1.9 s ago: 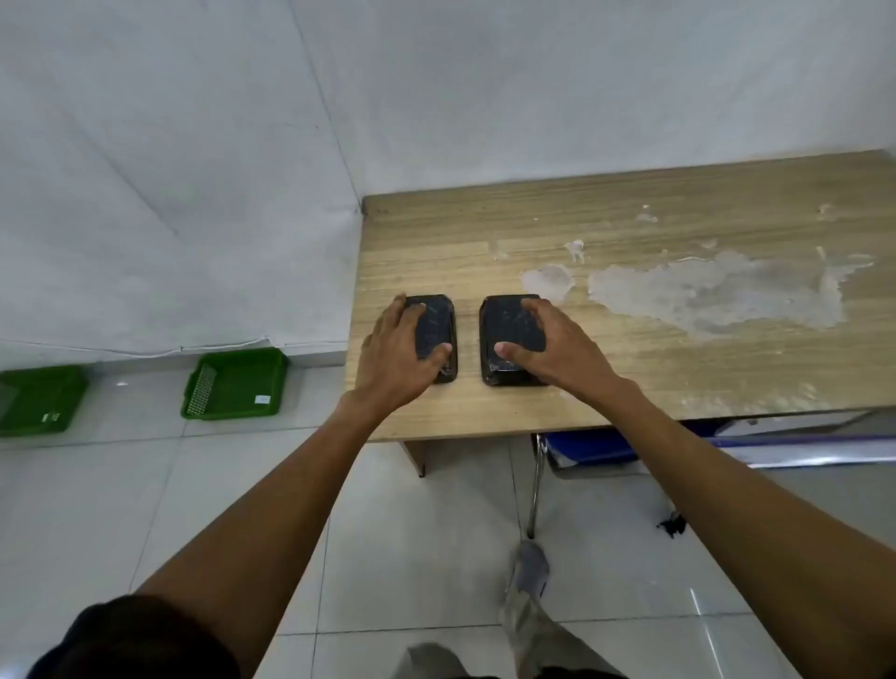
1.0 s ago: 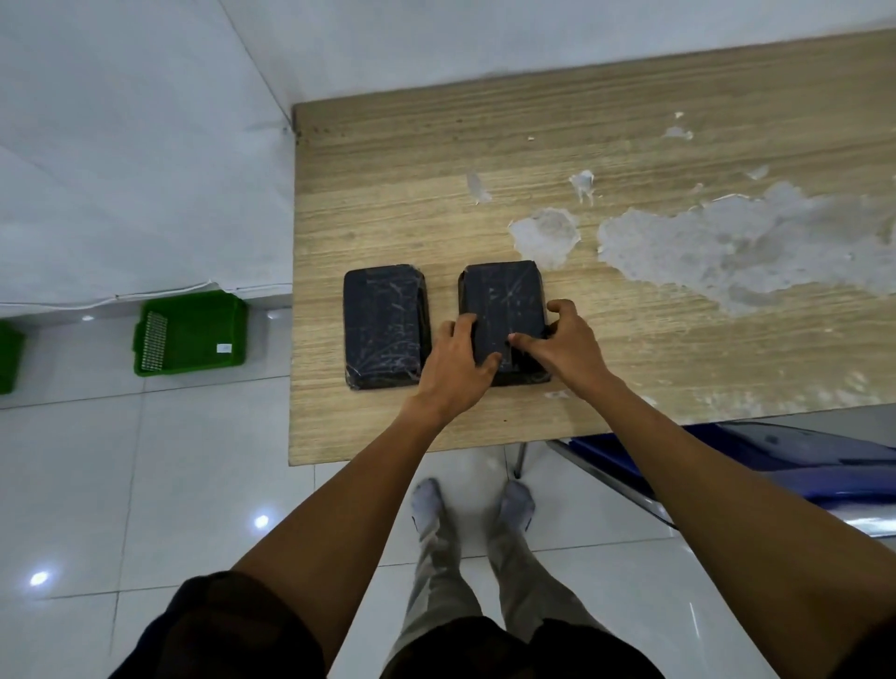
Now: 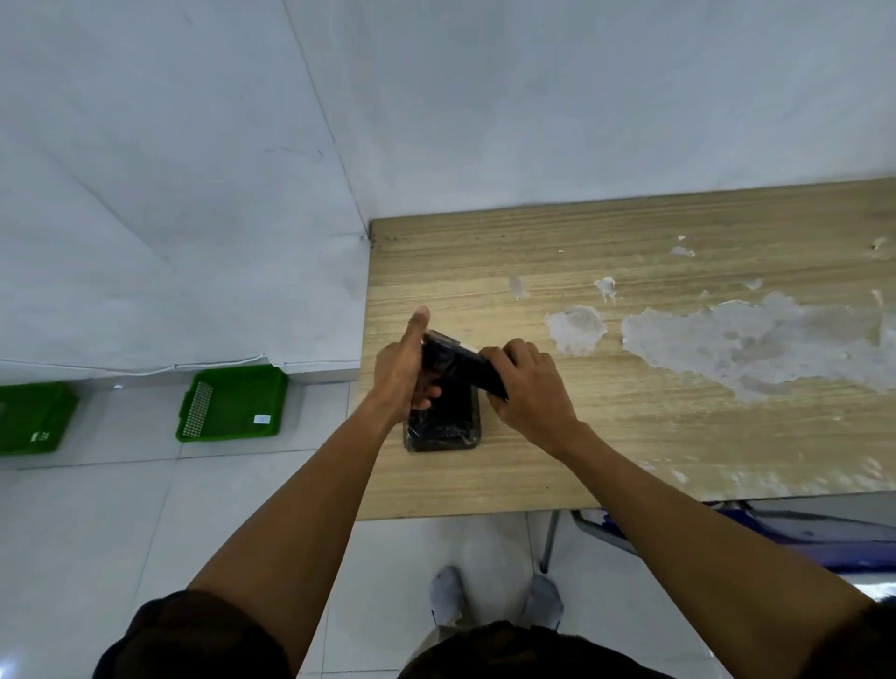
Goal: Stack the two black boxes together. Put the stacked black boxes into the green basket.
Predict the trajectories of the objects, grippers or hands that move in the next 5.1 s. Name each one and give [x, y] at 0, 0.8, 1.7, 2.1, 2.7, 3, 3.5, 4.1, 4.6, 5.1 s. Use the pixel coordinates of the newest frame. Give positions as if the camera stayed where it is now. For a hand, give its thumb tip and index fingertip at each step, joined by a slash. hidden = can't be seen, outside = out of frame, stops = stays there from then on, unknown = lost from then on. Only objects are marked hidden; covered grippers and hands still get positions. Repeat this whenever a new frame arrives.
black box labeled A: [463, 364] [461, 393] [449, 394] [439, 393] [403, 472] [339, 561] outside outside outside outside
left hand: [427, 311]/[441, 356] [406, 406]/[406, 412] [407, 402]/[404, 395] [370, 393]/[366, 385] [280, 515]/[231, 459] [198, 625]/[138, 561] outside outside outside outside
right hand: [492, 397]/[488, 359] [467, 441]/[469, 401] [465, 442]/[466, 349] [458, 440]/[460, 342] [435, 548]/[428, 412] [378, 651]/[362, 494] outside outside outside outside

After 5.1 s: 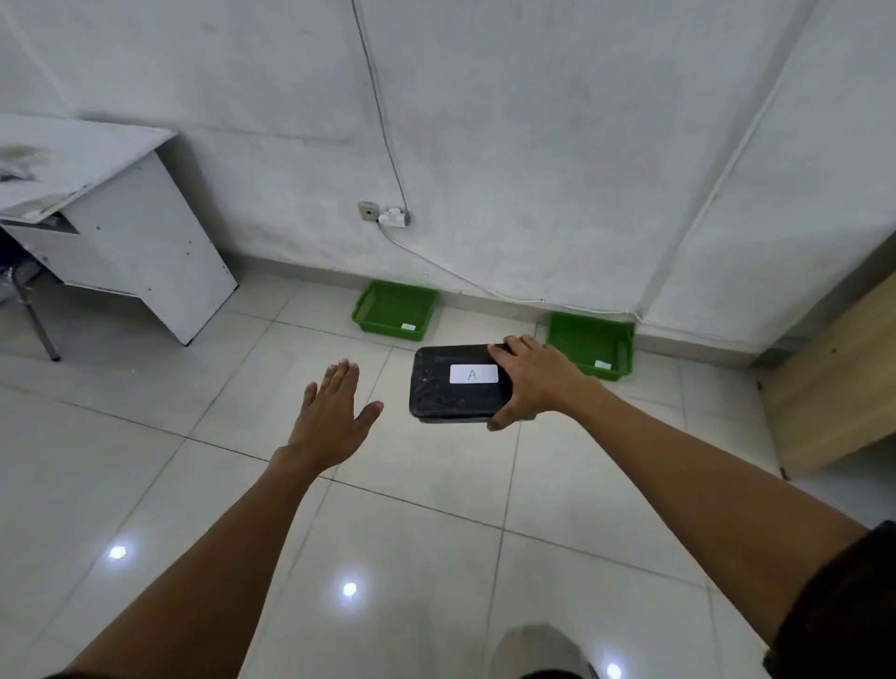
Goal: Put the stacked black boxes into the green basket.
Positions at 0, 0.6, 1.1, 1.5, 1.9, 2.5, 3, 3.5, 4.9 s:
black box labeled A: [466, 382] [339, 307] [309, 258] [324, 238] [368, 252] [400, 304] [408, 308] stops
left hand: [376, 397]/[348, 359] [269, 324]/[257, 294] [263, 275]/[260, 254] [288, 243]/[290, 226] [343, 258]/[344, 245] [367, 306]/[364, 290] [367, 300]/[367, 286] [367, 300]/[368, 287] [370, 277]/[366, 267]
right hand: [485, 427]/[489, 344] [343, 338]/[370, 286] [306, 281]/[338, 247] [318, 255]/[352, 230] [367, 265]/[388, 245] [400, 318]/[412, 297] [409, 321]/[417, 303] [406, 317]/[408, 302] [396, 292]/[404, 275]

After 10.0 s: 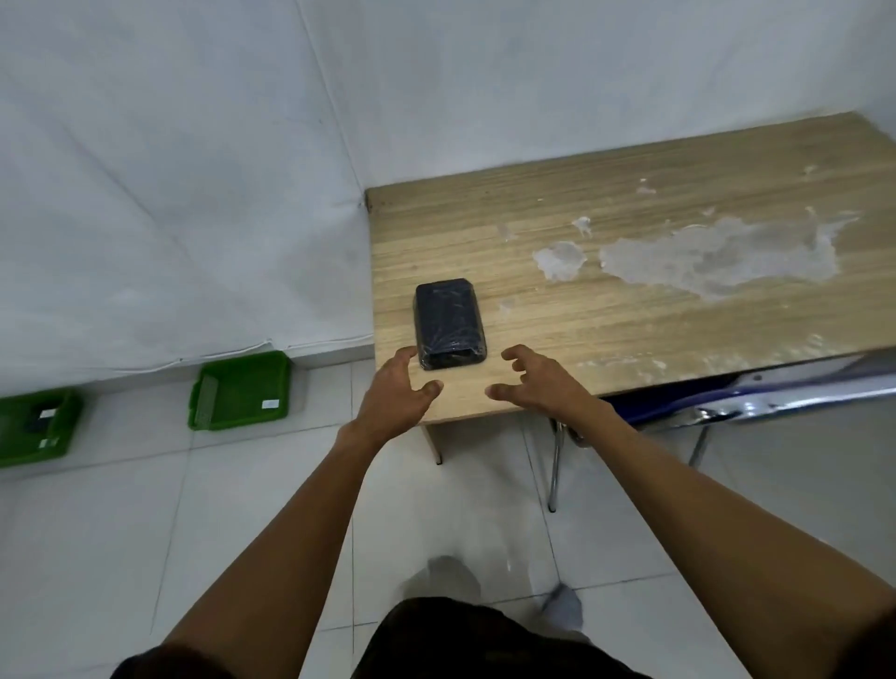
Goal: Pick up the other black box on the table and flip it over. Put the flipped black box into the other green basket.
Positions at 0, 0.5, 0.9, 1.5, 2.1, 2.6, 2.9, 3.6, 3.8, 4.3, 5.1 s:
black box labeled B: [449, 323] [451, 322] [452, 326] [436, 291] [454, 335] [450, 335] [451, 338] [449, 340] [448, 343] [448, 345] [433, 346]
left hand: [440, 380]/[416, 346] [443, 329]/[425, 312] [451, 336]/[427, 312] [396, 290]/[408, 309] [406, 336]/[397, 344] [456, 344]/[440, 352] [463, 337]/[418, 329] [463, 367]/[430, 301] [460, 373]/[426, 301] [449, 373]/[423, 303] [426, 383]/[402, 311]
right hand: [485, 392]/[502, 356] [470, 341]/[491, 323] [462, 326]/[485, 324] [460, 295]/[455, 269] [477, 346]/[470, 323] [462, 336]/[449, 309] [466, 339]/[462, 316] [476, 348]/[473, 314] [473, 352]/[473, 318] [473, 354]/[473, 319] [474, 370]/[482, 317]

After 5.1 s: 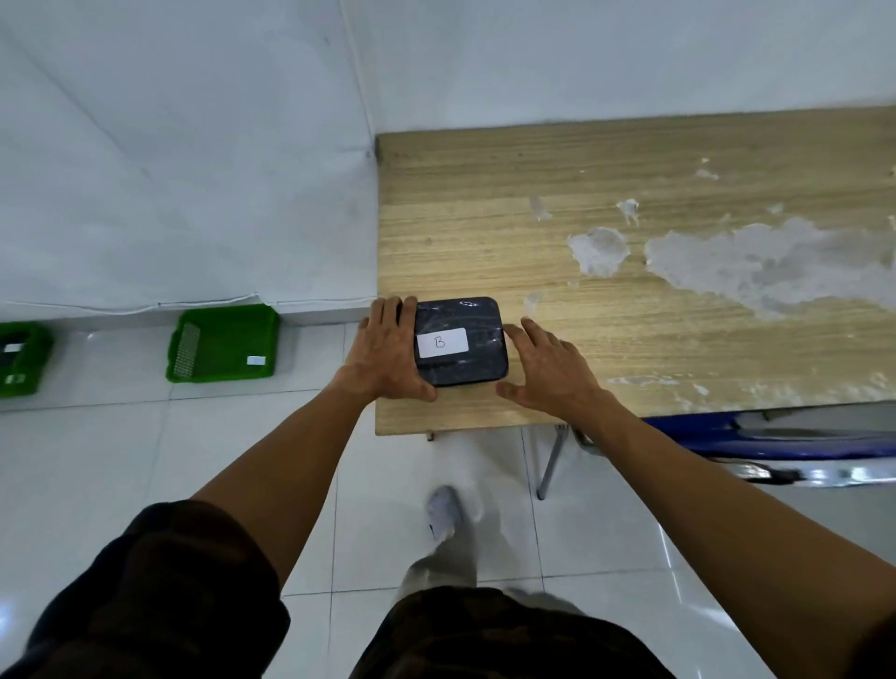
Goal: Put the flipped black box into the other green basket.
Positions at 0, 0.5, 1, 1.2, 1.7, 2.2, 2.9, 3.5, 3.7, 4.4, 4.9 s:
black box labeled B: [444, 343] [414, 445] [198, 586] outside outside outside outside [55, 338] [126, 332] [227, 342] [245, 336]
left hand: [436, 395]/[413, 303] [413, 513]/[356, 392] [211, 672]/[98, 542] outside outside outside outside [38, 371]/[38, 311] [114, 361]/[111, 311] [222, 362]/[215, 322] [243, 357]/[237, 319]
right hand: [494, 384]/[507, 320] [494, 486]/[494, 387] [355, 592]/[338, 483] outside/[206, 563] outside outside outside [92, 364]/[121, 328] [149, 357]/[171, 329] [247, 348]/[258, 335] [262, 345]/[266, 328]

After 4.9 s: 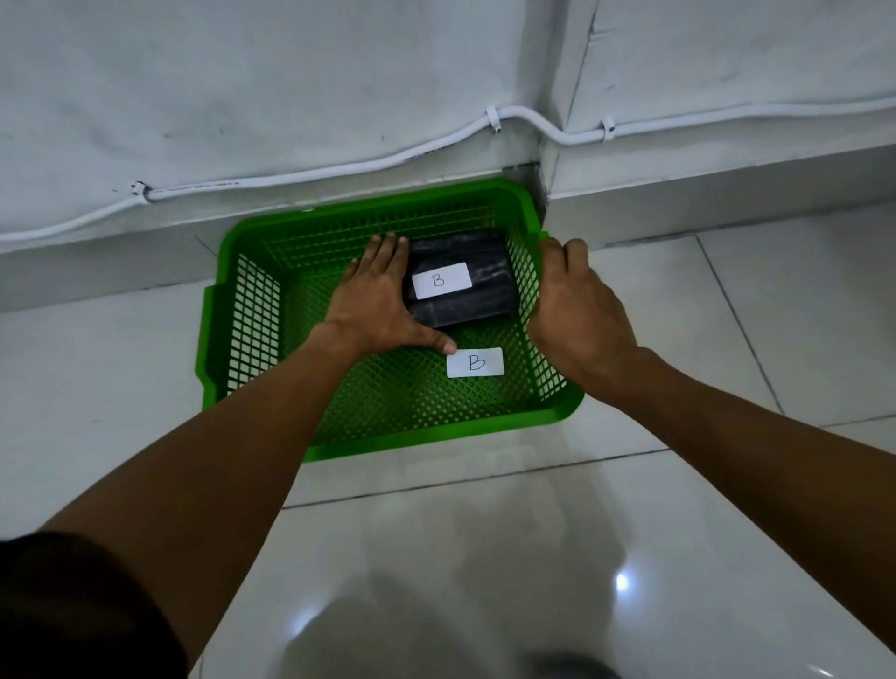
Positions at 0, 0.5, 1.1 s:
left hand: [459, 350]/[403, 236] [461, 343]/[420, 236] [463, 346]/[423, 226]

